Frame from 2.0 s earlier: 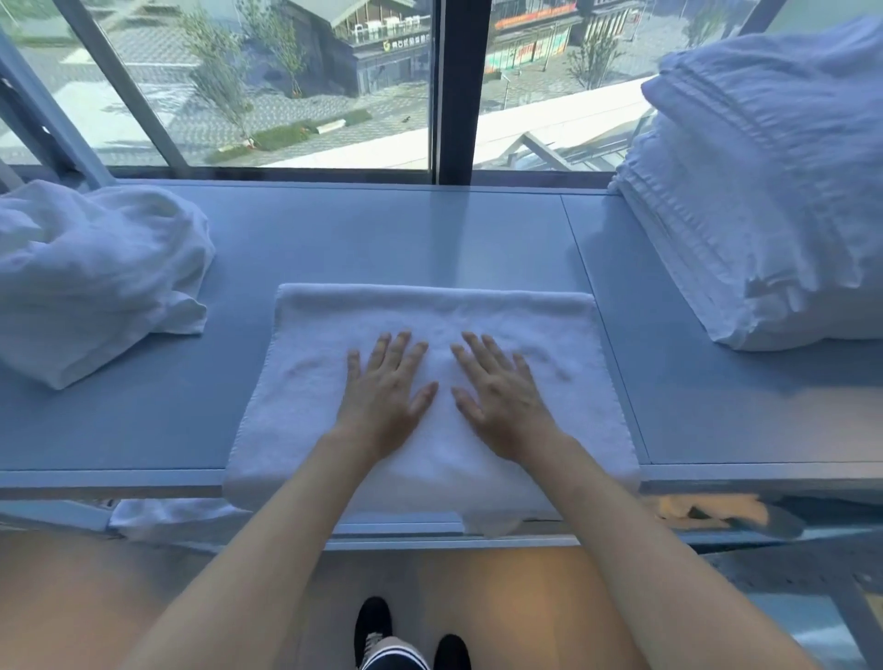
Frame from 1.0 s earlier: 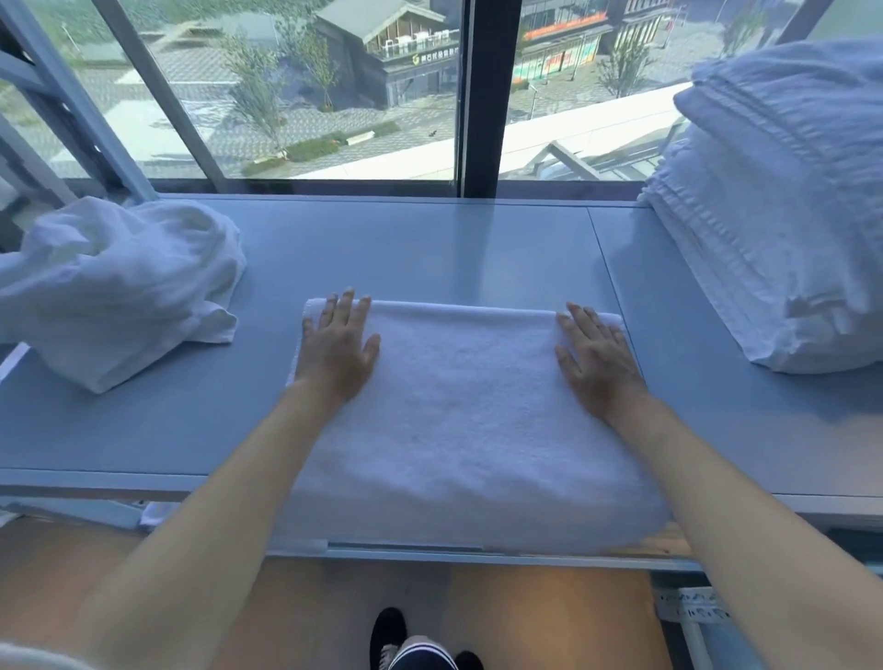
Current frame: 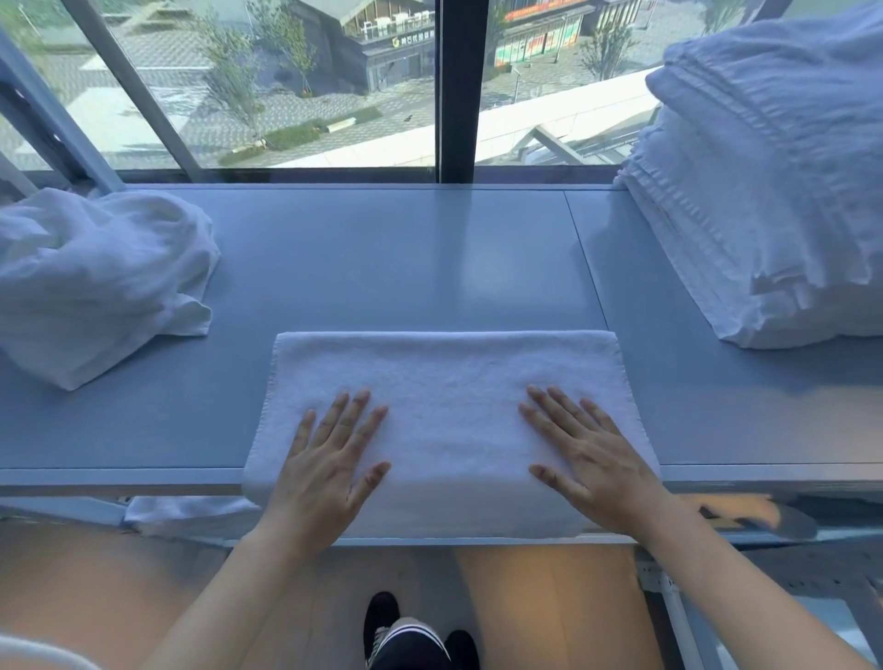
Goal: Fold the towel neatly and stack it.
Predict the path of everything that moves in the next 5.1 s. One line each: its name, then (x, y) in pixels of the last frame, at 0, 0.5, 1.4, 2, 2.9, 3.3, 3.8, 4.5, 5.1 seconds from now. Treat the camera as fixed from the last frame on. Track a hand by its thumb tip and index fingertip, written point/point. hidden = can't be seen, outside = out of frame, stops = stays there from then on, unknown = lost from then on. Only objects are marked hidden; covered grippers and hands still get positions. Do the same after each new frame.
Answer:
white towel: (448, 431) (451, 429) (450, 454) outside (436, 612) (454, 480) (429, 408) (405, 405) (394, 405)
left hand: (382, 457)/(380, 406) (356, 460)/(363, 425) (305, 499)/(347, 460) outside (216, 569)/(271, 526) (259, 435)/(299, 409) (313, 388)/(339, 350) (355, 502)/(371, 452) (331, 488)/(357, 443)
right hand: (533, 458)/(527, 400) (539, 445)/(531, 391) (576, 494)/(557, 438) outside/(439, 666) (672, 574)/(644, 557) (659, 433)/(614, 406) (512, 388)/(505, 353) (422, 517)/(406, 443) (464, 489)/(418, 434)

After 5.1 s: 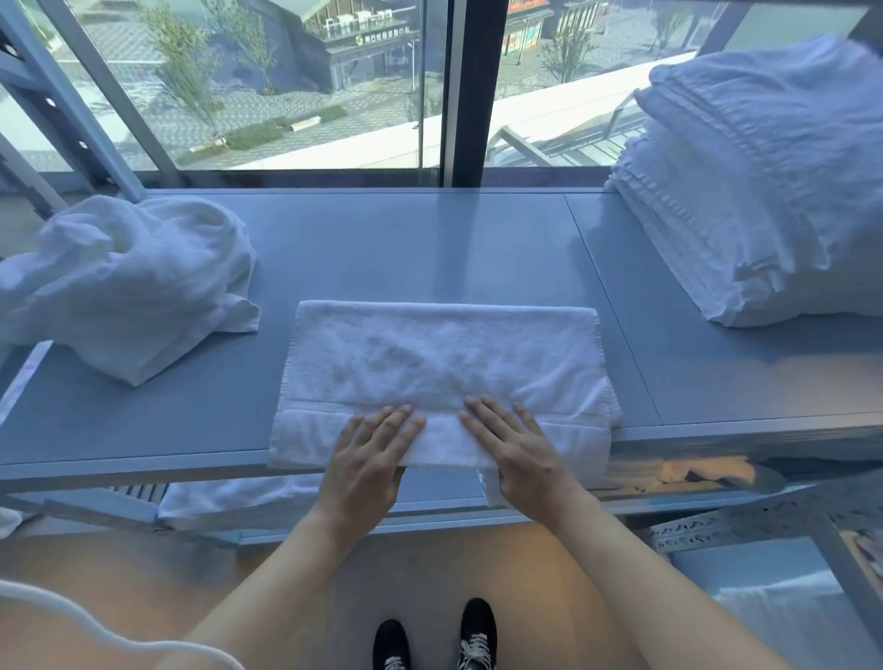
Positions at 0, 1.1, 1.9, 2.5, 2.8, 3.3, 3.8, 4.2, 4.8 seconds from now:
white towel: (446, 384) (452, 361) (451, 362) (448, 375) (435, 383) (449, 393) (446, 403) (446, 410) (519, 507)
left hand: (394, 459)/(415, 419) (314, 430)/(347, 392) (393, 356)/(383, 318) (404, 392)/(373, 357) (371, 413)/(368, 380) (420, 418)/(411, 376) (425, 468)/(416, 399) (407, 463)/(415, 420) (471, 566)/(484, 528)
right hand: (512, 453)/(468, 409) (598, 410)/(555, 381) (544, 326)/(556, 297) (448, 365)/(477, 333) (448, 387)/(445, 341) (461, 414)/(455, 367) (470, 459)/(472, 387) (481, 462)/(476, 410) (612, 551)/(573, 514)

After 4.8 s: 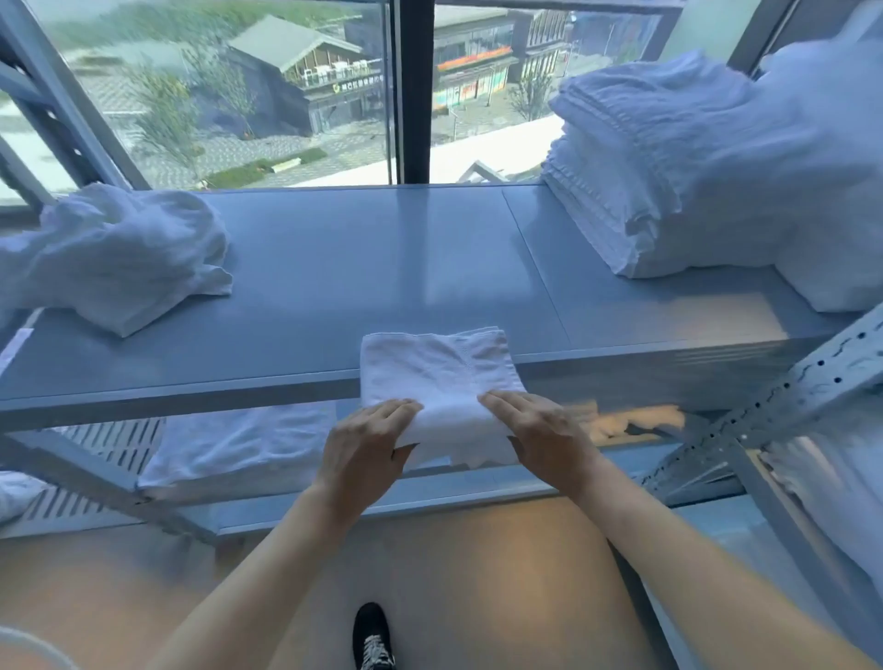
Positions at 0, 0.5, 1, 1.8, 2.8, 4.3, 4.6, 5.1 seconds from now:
white towel: (444, 395) (520, 495) (442, 392) (423, 344) (440, 326) (553, 279) (558, 263) (558, 263)
left hand: (407, 443)/(415, 410) (499, 488)/(506, 463) (386, 364)/(389, 337) (335, 324)/(369, 303) (387, 340)/(408, 322) (521, 293)/(520, 265) (405, 274)/(403, 250) (169, 252)/(150, 216)
right hand: (521, 429)/(487, 398) (621, 466)/(588, 445) (500, 340)/(466, 324) (422, 318)/(411, 300) (517, 331)/(483, 313) (558, 281)/(550, 257) (456, 269)/(452, 245) (239, 256)/(236, 222)

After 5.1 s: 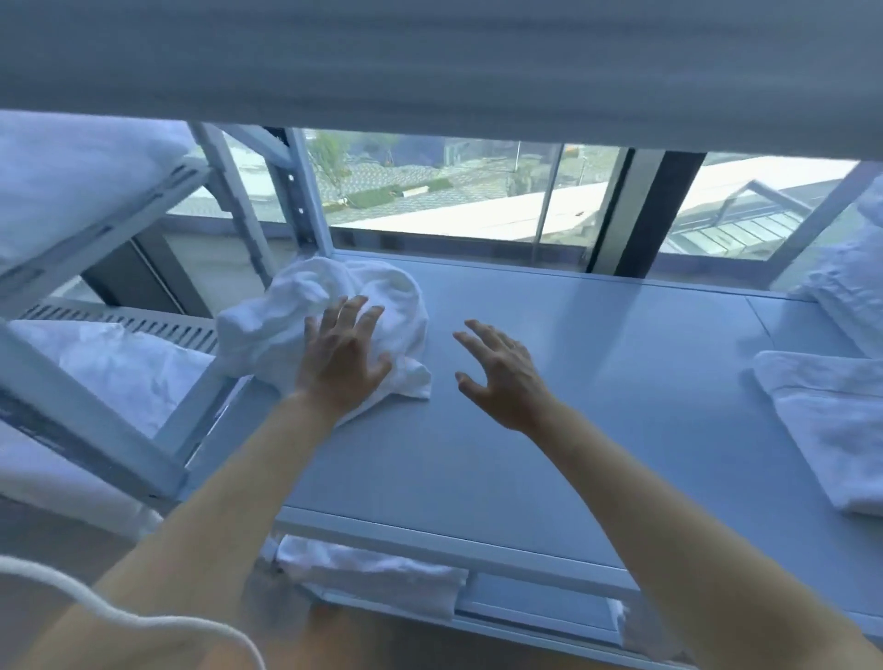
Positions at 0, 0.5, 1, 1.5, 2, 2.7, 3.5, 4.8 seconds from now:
white towel: (338, 332) (338, 340) (385, 295) (577, 382) (574, 410) (524, 462) (535, 483) (573, 521)
left hand: (386, 357)/(375, 313) (290, 366)/(298, 343) (350, 274)/(344, 259) (552, 395)/(566, 375) (551, 475)/(565, 468) (388, 455)/(413, 439) (506, 399)/(518, 385) (502, 443)/(463, 404)
right hand: (459, 374)/(460, 330) (359, 357)/(343, 323) (427, 280)/(421, 251) (652, 407)/(646, 372) (630, 415)/(620, 386) (609, 423)/(625, 400) (689, 496)/(687, 461) (638, 494)/(634, 450)

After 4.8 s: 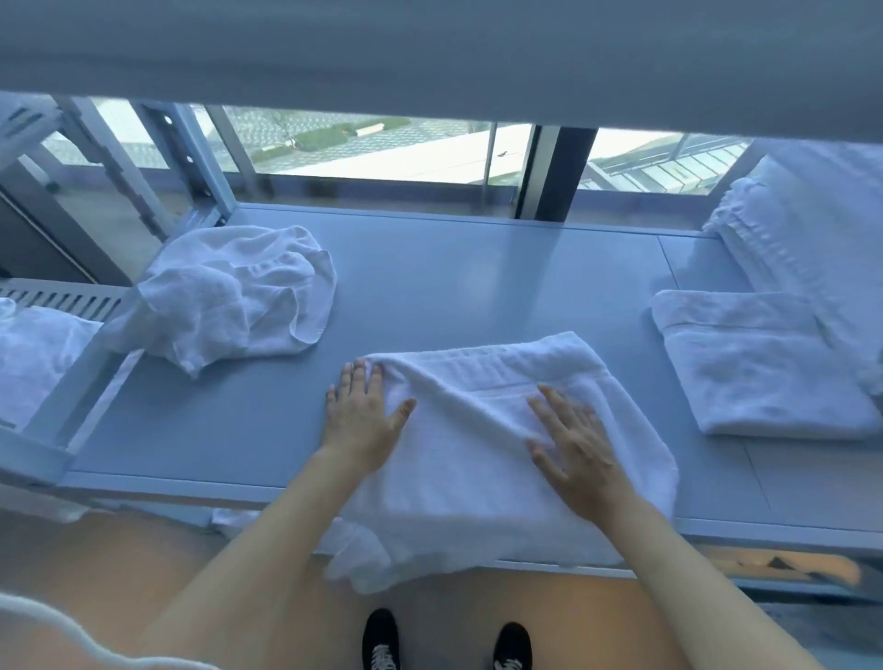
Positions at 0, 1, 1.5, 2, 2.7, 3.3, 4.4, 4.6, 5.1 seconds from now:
white towel: (490, 463) (434, 466) (422, 473) (448, 477) (499, 477) (507, 459) (508, 432) (505, 419) (502, 420)
left hand: (407, 398)/(371, 363) (398, 425)/(387, 383) (392, 426)/(387, 383) (404, 432)/(398, 385) (446, 412)/(438, 370) (468, 419)/(460, 384) (467, 396)/(458, 359) (464, 359)/(458, 327) (485, 468)/(473, 424)
right hand: (530, 437)/(532, 396) (555, 443)/(563, 412) (529, 457)/(531, 417) (603, 444)/(613, 408) (603, 439)/(625, 402) (596, 384)/(595, 351) (568, 401)/(567, 361) (559, 370)/(560, 334) (562, 368)/(561, 334)

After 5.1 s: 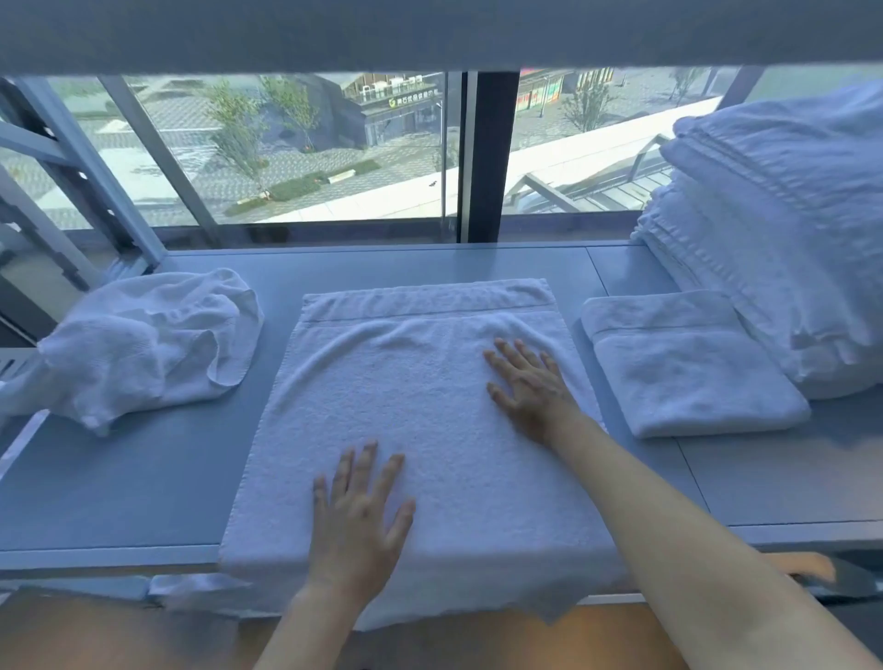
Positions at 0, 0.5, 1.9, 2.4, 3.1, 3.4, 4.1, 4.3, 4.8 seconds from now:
white towel: (430, 445) (436, 446) (437, 442) (439, 453) (437, 470) (401, 562) outside outside outside
left hand: (405, 498)/(397, 453) (409, 500)/(397, 446) (394, 505)/(384, 449) (338, 552)/(343, 492) (305, 567)/(311, 550) outside/(219, 658) outside outside outside
right hand: (492, 384)/(490, 350) (527, 496)/(525, 442) (444, 491)/(437, 441) (547, 552)/(546, 464) (594, 568)/(564, 522) (638, 646)/(602, 641) outside outside outside

